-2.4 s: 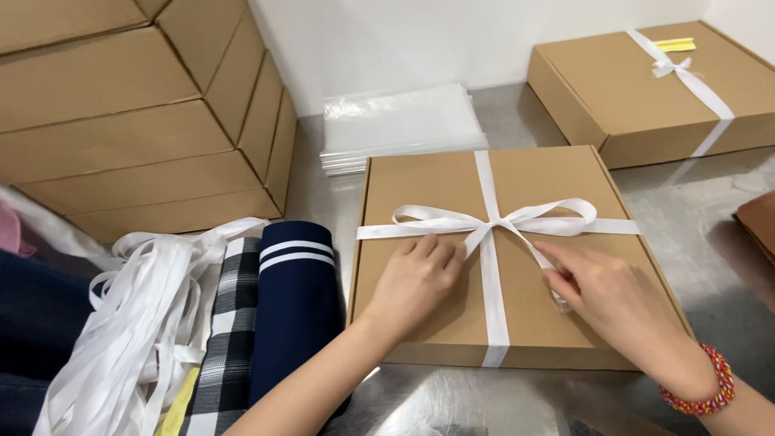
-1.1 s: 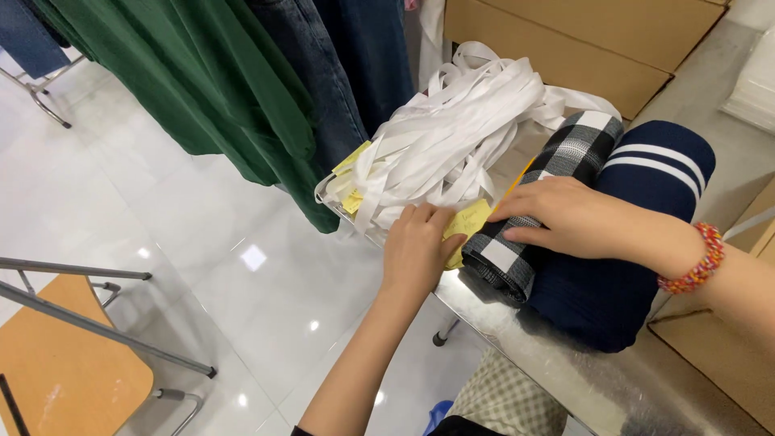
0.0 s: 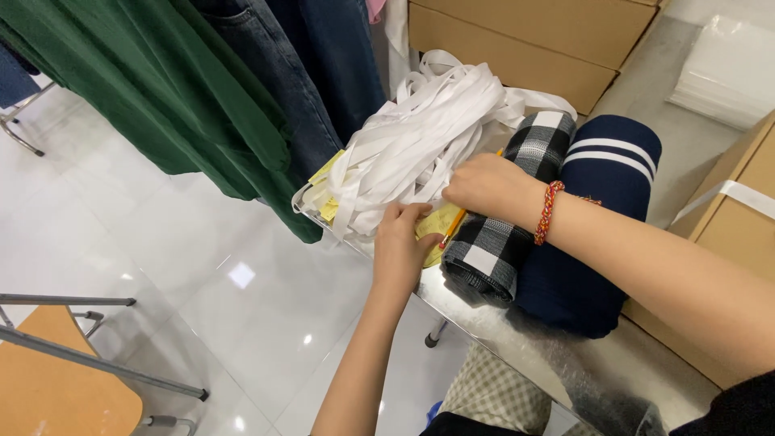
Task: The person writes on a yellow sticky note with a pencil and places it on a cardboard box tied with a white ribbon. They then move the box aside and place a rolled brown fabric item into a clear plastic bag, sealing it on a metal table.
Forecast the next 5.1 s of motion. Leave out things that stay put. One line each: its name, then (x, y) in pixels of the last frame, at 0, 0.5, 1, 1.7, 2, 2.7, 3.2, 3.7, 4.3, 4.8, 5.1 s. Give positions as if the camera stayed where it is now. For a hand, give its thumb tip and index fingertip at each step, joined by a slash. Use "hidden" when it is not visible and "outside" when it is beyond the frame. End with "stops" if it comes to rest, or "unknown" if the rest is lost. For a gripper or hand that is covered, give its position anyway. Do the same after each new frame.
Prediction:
yellow sticky note: (437, 225) (467, 186) outside outside outside outside outside outside outside outside outside
yellow pencil with pink eraser: (467, 206) (557, 119) outside outside outside outside outside outside outside outside outside
left hand: (442, 241)/(430, 209) (452, 196)/(442, 171) outside outside outside outside outside outside outside outside outside
right hand: (461, 190)/(466, 196) (531, 127)/(496, 119) outside outside outside outside outside outside outside outside outside

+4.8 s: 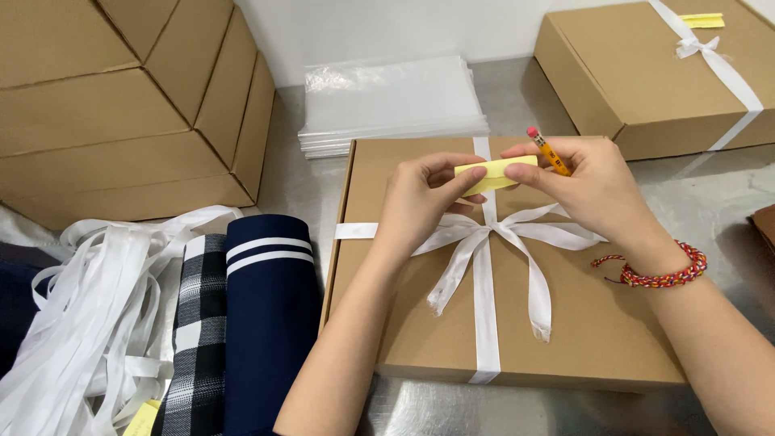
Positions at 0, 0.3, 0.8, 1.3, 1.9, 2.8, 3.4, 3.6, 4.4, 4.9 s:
yellow sticky note: (495, 173) (499, 170) (504, 170) (504, 173) (504, 181) (505, 181) (508, 180) (506, 184) (502, 194) (502, 202)
yellow pencil with pink eraser: (553, 157) (563, 153) (565, 158) (566, 158) (556, 166) (555, 166) (561, 168) (561, 166) (551, 176) (541, 184)
left hand: (480, 177)/(483, 167) (482, 179)/(484, 161) (485, 177)/(487, 161) (486, 178)/(489, 165) (487, 177)/(489, 172) (492, 193)/(496, 167) (490, 188)/(495, 166) (490, 181)/(493, 172) (493, 188)/(494, 180) (494, 192)/(494, 193)
right hand: (510, 173)/(509, 162) (516, 172)/(511, 162) (516, 175)/(513, 165) (517, 174)/(515, 169) (510, 187)/(512, 177) (512, 178)/(512, 177) (516, 181)/(517, 174) (520, 174)/(518, 174) (515, 181)/(514, 184) (513, 191)/(514, 191)

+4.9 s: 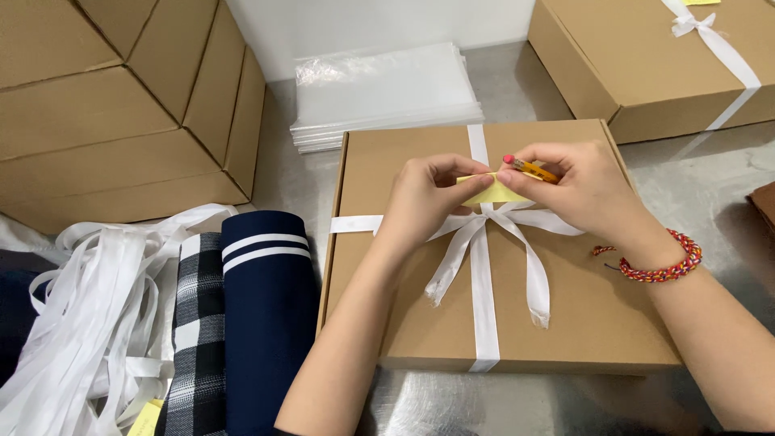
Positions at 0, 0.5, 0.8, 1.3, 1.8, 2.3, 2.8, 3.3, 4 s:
yellow sticky note: (495, 189) (503, 181) (527, 153) (521, 151) (513, 156) (508, 151) (498, 153) stops
yellow pencil with pink eraser: (535, 170) (558, 149) (574, 108) (643, 57) (567, 112) (591, 119) (577, 103) (580, 98) (582, 97)
left hand: (488, 180)/(487, 181) (475, 176)/(478, 178) (488, 154)/(487, 148) (471, 180)/(499, 171) (475, 184)/(500, 167) stops
right hand: (507, 178)/(507, 177) (530, 168)/(526, 167) (556, 146)/(556, 139) (613, 20)/(598, 64) (541, 97)/(529, 106) (510, 125)/(507, 116) (502, 151)/(498, 142) (505, 148)/(498, 139) (508, 148)/(506, 140)

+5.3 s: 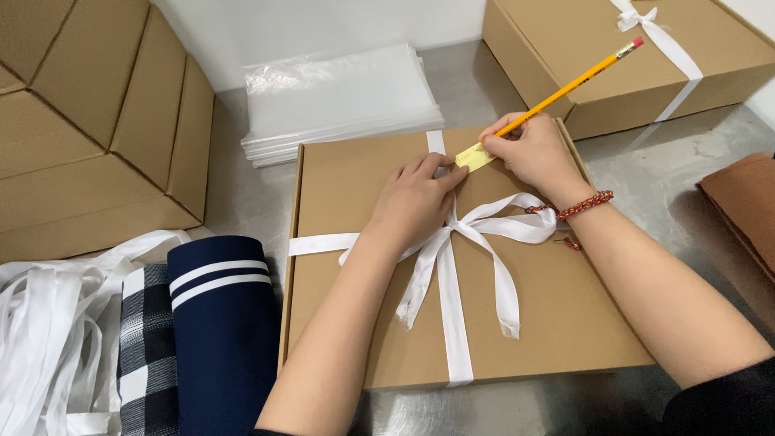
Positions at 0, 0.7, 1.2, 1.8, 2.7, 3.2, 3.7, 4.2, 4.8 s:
yellow pencil with pink eraser: (561, 93) (565, 88) (567, 87) (572, 86) (579, 83) (582, 77) (611, 101) (588, 98) (619, 107)
right hand: (487, 146)/(485, 138) (491, 142)/(488, 138) (493, 141)/(489, 135) (496, 140)/(492, 134) (504, 137)/(497, 133) (505, 135)/(499, 130) (527, 99)/(524, 88) (509, 116)/(507, 105) (552, 80)/(548, 76)

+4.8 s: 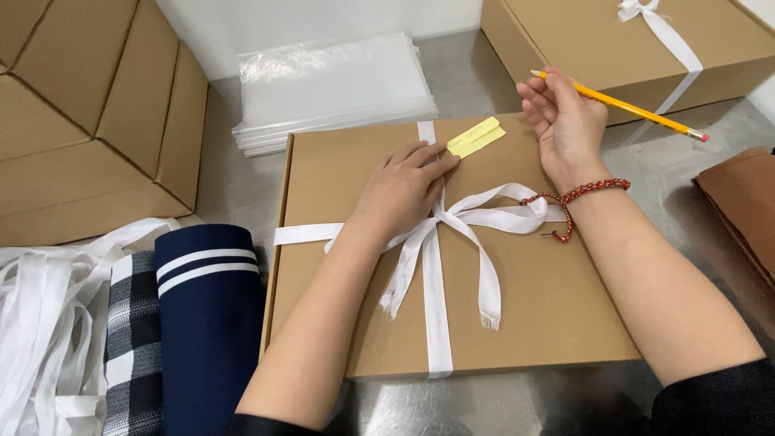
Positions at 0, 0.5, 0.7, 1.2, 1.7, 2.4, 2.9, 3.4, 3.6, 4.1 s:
yellow pencil with pink eraser: (619, 104) (563, 87) (547, 83) (560, 82) (552, 85) (559, 78) (628, 105) (594, 89) (583, 91) (580, 87)
left hand: (442, 181)/(453, 161) (454, 185)/(462, 168) (456, 185)/(463, 167) (456, 188)/(465, 167) (454, 188)/(460, 160) (456, 186)/(462, 163) (460, 184)/(470, 160) stops
right hand: (552, 75)/(548, 71) (482, 135)/(479, 128) (481, 146)/(474, 141) (488, 143)/(478, 136) (483, 149)/(474, 146) (489, 143)/(486, 143) (576, 82)/(570, 77) (505, 117)/(502, 111) (500, 140)/(495, 129) (499, 141)/(497, 132)

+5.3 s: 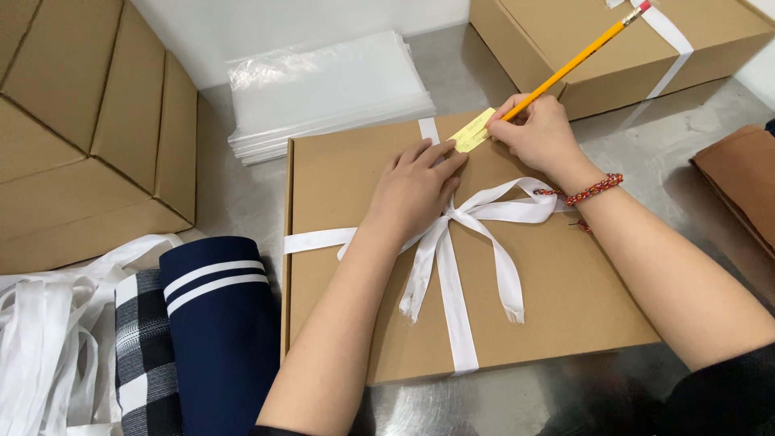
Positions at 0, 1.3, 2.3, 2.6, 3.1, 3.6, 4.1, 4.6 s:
yellow sticky note: (473, 131) (475, 130) (472, 139) (459, 148) (453, 157) (466, 146) (461, 147) (447, 156)
yellow pencil with pink eraser: (569, 68) (582, 63) (532, 162) (511, 190) (479, 216) (487, 207) (475, 210) (474, 215)
left hand: (452, 182)/(463, 159) (452, 181)/(461, 161) (452, 182)/(460, 164) (429, 167)/(431, 138) (428, 176)/(421, 150) (442, 173)/(416, 160) (438, 172)/(413, 135) (432, 165)/(412, 134)
right hand: (495, 131)/(490, 126) (504, 122)/(501, 119) (495, 116)/(472, 112) (487, 154)/(464, 154) (465, 182)/(458, 171) (478, 175)/(477, 160) (470, 178)/(468, 157) (454, 176)/(458, 175)

